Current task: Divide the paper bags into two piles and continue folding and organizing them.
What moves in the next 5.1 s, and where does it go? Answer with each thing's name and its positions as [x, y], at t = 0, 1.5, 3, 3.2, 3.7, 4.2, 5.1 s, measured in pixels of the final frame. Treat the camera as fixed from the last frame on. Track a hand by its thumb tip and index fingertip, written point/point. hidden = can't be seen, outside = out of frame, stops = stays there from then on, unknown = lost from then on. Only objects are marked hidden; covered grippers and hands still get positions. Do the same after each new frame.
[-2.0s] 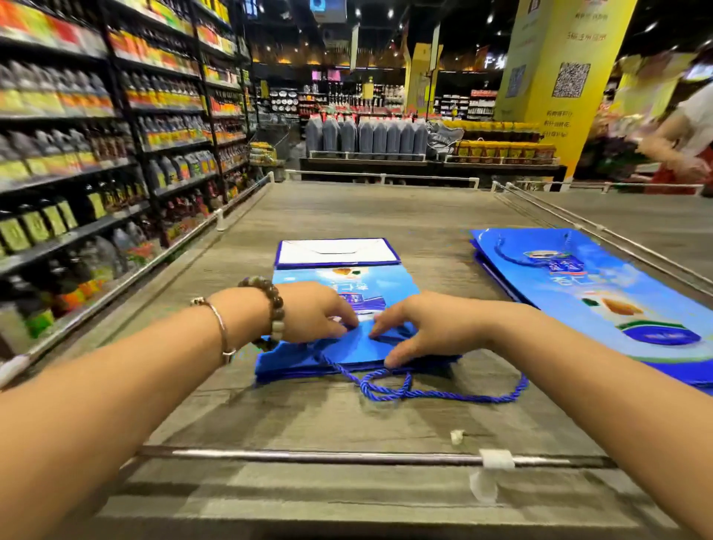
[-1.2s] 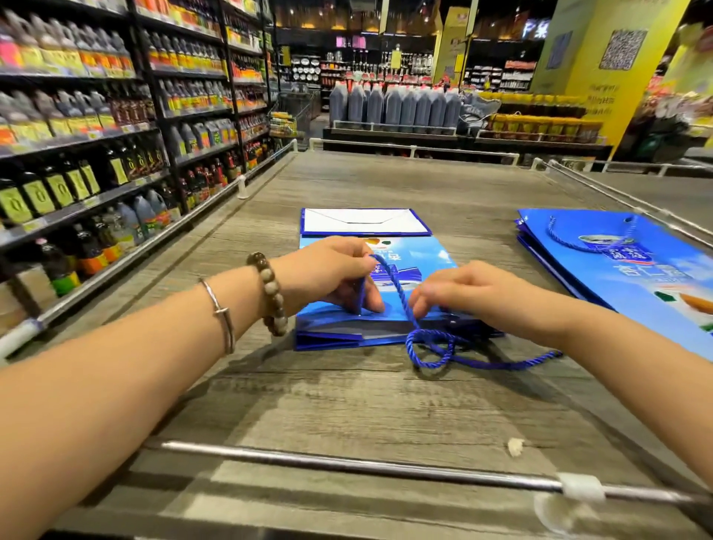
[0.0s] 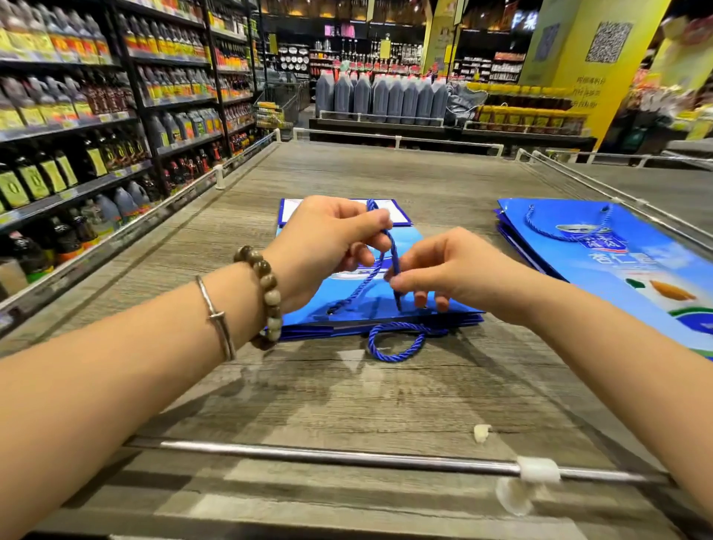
blue paper bag with rope handles and white base: [368, 281] [347, 247] [357, 247] [357, 246] [357, 235] [350, 176] [385, 236]
left hand: [386, 215]/[392, 230] [407, 290]/[384, 279] [409, 301]/[383, 311] [399, 320]/[381, 302] [416, 301]/[392, 262] [353, 100]/[348, 133] [416, 299]/[412, 271]
right hand: [385, 286]/[390, 291] [418, 282]/[398, 285] [403, 258]/[413, 275] [413, 251]/[421, 267] [422, 269]/[435, 285] [403, 253]/[410, 302] [428, 280]/[438, 288]

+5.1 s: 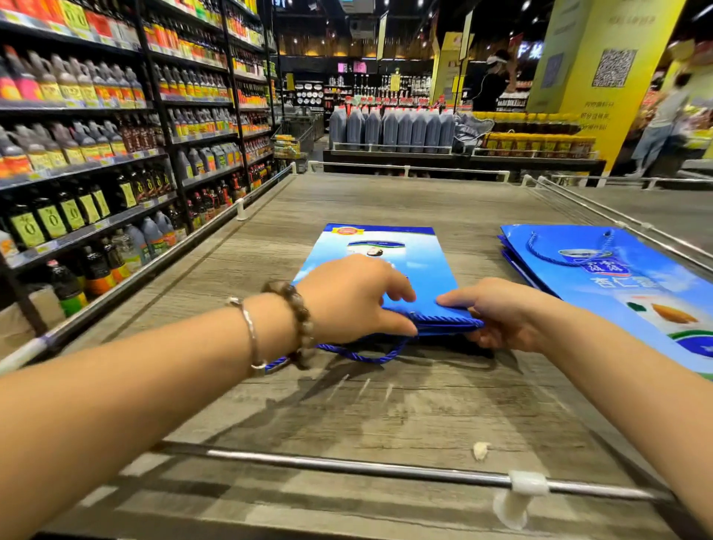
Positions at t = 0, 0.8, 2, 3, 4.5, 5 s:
blue paper bag with rope handles and white base: [390, 265] [373, 288] [374, 270] [386, 270] [367, 282] [378, 262]
left hand: [418, 323]/[415, 297] [365, 223]/[367, 233] [401, 314]/[400, 311] [380, 298]/[392, 307] [276, 289]/[295, 281] [274, 281]/[305, 270]
right hand: [432, 305]/[441, 313] [416, 331]/[441, 337] [400, 300]/[405, 309] [406, 310]/[403, 317] [460, 302]/[430, 286] [473, 256]/[467, 270]

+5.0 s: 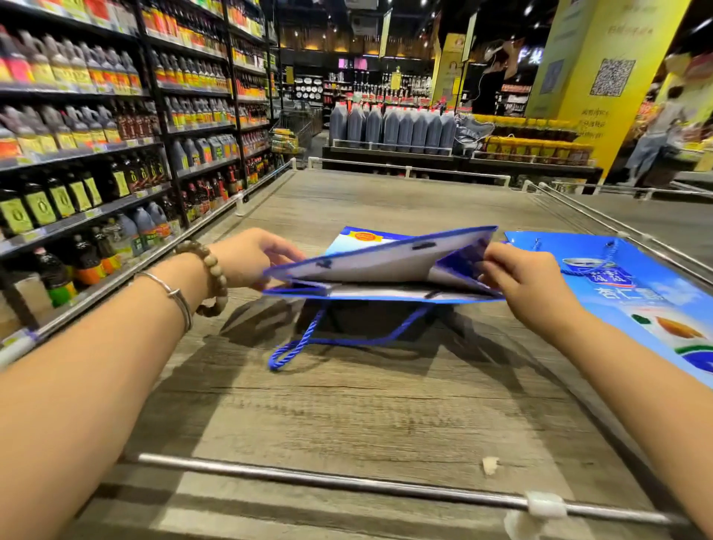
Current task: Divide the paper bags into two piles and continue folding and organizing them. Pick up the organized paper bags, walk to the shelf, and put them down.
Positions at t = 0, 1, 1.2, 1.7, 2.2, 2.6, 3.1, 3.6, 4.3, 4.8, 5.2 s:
blue paper bag with rope handles and white base: [384, 265] [517, 133] [669, 202] [660, 322] [657, 344] [639, 332] [623, 333] [506, 231] outside hidden hidden
stack of blue paper bags: [629, 301] [629, 301] [629, 301] [629, 301] [629, 301] [649, 294] [585, 276] [446, 145] hidden hidden hidden
left hand: [277, 281]/[309, 271] [406, 122]/[394, 148] [538, 173]/[537, 189] [587, 287]/[585, 303] [592, 306]/[591, 291] [592, 299]/[598, 284] [556, 296]/[551, 294] [419, 191]/[422, 166] unknown
right hand: [481, 263]/[476, 277] [632, 103]/[630, 89] outside outside [690, 318]/outside [674, 314]/outside [691, 316]/[673, 323] [570, 205]/[550, 197] outside unknown

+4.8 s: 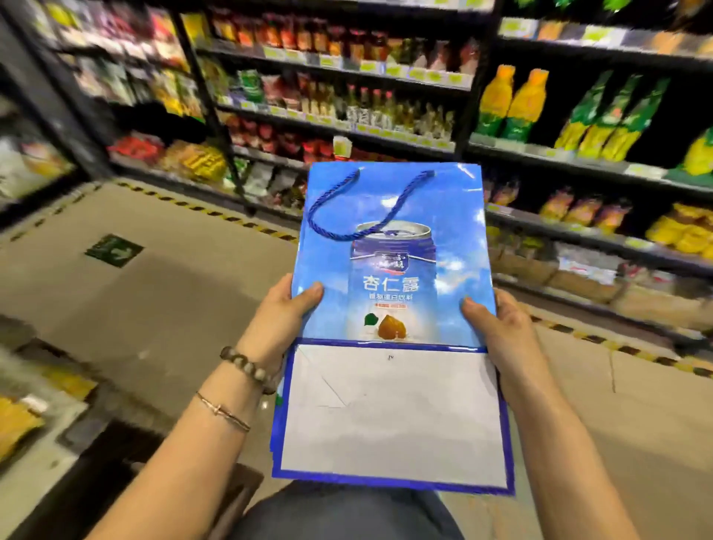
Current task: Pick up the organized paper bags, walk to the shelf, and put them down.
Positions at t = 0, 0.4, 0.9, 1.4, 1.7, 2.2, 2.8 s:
blue paper bag with rope handles and white base: [392, 328] [296, 267] [226, 191] [90, 189] [63, 204] [43, 223] [107, 307]
stack of blue paper bags: [277, 418] [234, 389] hidden hidden hidden hidden hidden
left hand: [322, 284]/[329, 275] [228, 249]/[229, 237] [170, 200]/[166, 192] [36, 205]/[27, 212] [15, 221]/[6, 228] [40, 241]/[29, 246] [112, 322]/[105, 325]
right hand: [460, 304]/[457, 295] [337, 234]/[330, 230] [240, 158]/[235, 163] [98, 165]/[87, 158] [64, 183]/[58, 185] [31, 211]/[27, 214] [94, 301]/[91, 304]

